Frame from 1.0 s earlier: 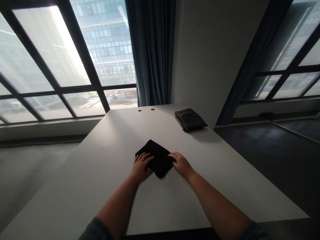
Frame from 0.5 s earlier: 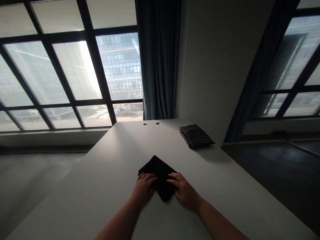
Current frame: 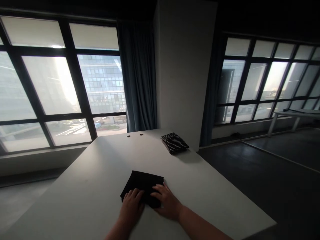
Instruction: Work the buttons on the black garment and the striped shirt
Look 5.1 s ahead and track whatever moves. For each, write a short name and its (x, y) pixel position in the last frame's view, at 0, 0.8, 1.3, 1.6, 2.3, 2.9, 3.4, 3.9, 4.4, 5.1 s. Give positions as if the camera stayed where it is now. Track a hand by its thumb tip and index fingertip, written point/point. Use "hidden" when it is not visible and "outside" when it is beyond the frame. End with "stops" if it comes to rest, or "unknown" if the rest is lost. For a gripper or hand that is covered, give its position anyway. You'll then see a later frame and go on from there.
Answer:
black garment: (144, 187) (145, 188) (144, 190) (144, 190) (142, 191) (142, 181) (141, 207) (142, 210) (140, 223) (143, 215)
left hand: (139, 203)/(144, 192) (128, 205)/(134, 189) (125, 215)/(133, 196) (130, 212)/(133, 197) (125, 188)/(127, 188) (136, 186)/(135, 181) outside (118, 224)/(121, 222) (118, 219)/(120, 220) (134, 170)/(134, 171)
right hand: (156, 212)/(150, 196) (162, 206)/(153, 197) (166, 199)/(157, 190) (160, 203)/(154, 192) (156, 181)/(152, 181) (152, 184)/(150, 181) (165, 233)/(163, 239) (154, 214)/(154, 216) (161, 191)/(159, 195) (148, 172)/(148, 170)

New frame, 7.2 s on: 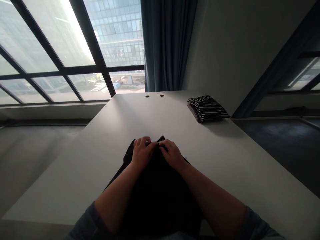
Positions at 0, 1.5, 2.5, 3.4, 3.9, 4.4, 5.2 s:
left hand: (153, 146)/(156, 144) (154, 152)/(156, 152) (154, 158)/(154, 158) (154, 150)/(154, 151) (156, 150)/(157, 151) (156, 151)/(158, 147) (153, 153)/(155, 154)
right hand: (161, 147)/(158, 146) (158, 150)/(159, 151) (157, 155)/(157, 153) (159, 150)/(154, 150) (161, 148)/(159, 150) (163, 147)/(162, 146) (159, 155)/(159, 152)

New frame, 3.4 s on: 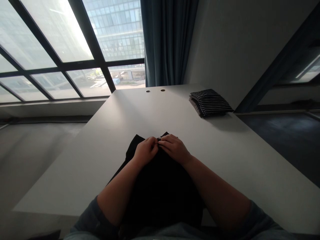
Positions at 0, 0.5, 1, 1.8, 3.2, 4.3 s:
right hand: (161, 145)/(156, 145) (163, 143)/(161, 145) (165, 142)/(164, 141) (161, 150)/(161, 147) (161, 147)/(157, 146) (165, 142)/(163, 142)

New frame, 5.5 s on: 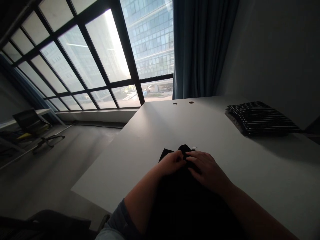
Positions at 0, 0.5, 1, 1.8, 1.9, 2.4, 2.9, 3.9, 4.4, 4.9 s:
black garment: (186, 199) (188, 201) (195, 207) (192, 203) (192, 202) (181, 194) (153, 136) (146, 134) stops
black shirt with white stripes: (260, 118) (260, 118) (260, 118) (260, 118) (260, 118) (260, 118) (260, 118) (265, 111) (249, 144) (213, 175)
left hand: (186, 163)/(181, 161) (188, 164)/(184, 163) (187, 161)/(188, 163) (180, 154)/(182, 153) (174, 150)/(174, 148) (179, 173)/(177, 161) (152, 130)/(148, 129) (159, 147)/(158, 141) (188, 162)/(190, 158) (173, 155)/(173, 157)
right hand: (192, 165)/(186, 160) (191, 165)/(191, 164) (192, 163)/(191, 163) (197, 159)/(194, 157) (201, 160)/(197, 156) (214, 178)/(208, 164) (214, 175)/(208, 168) (286, 95)/(281, 94) (279, 82)/(275, 85) (257, 149)/(255, 148)

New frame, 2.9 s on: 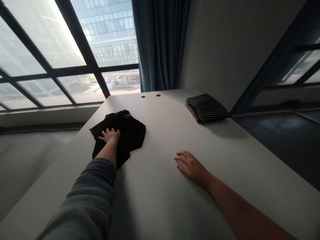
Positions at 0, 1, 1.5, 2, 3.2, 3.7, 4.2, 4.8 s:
black garment: (120, 136) (108, 137) stops
black shirt with white stripes: (207, 107) (211, 103) (202, 135) (178, 166) (185, 159) (180, 173) (181, 172) (179, 173)
left hand: (118, 129)/(113, 129) (126, 149)/(124, 142) (156, 160)/(158, 155) (140, 156)/(141, 158) (93, 118)/(103, 121) (166, 162)/(166, 158) (172, 172)/(172, 172) (171, 169)/(171, 168)
right hand: (179, 165)/(174, 159) (223, 89)/(220, 88) (221, 77)/(218, 80) (208, 136)/(206, 135) (228, 93)/(228, 94) (182, 156)/(177, 153) (181, 156)/(179, 154) (174, 171)/(170, 166)

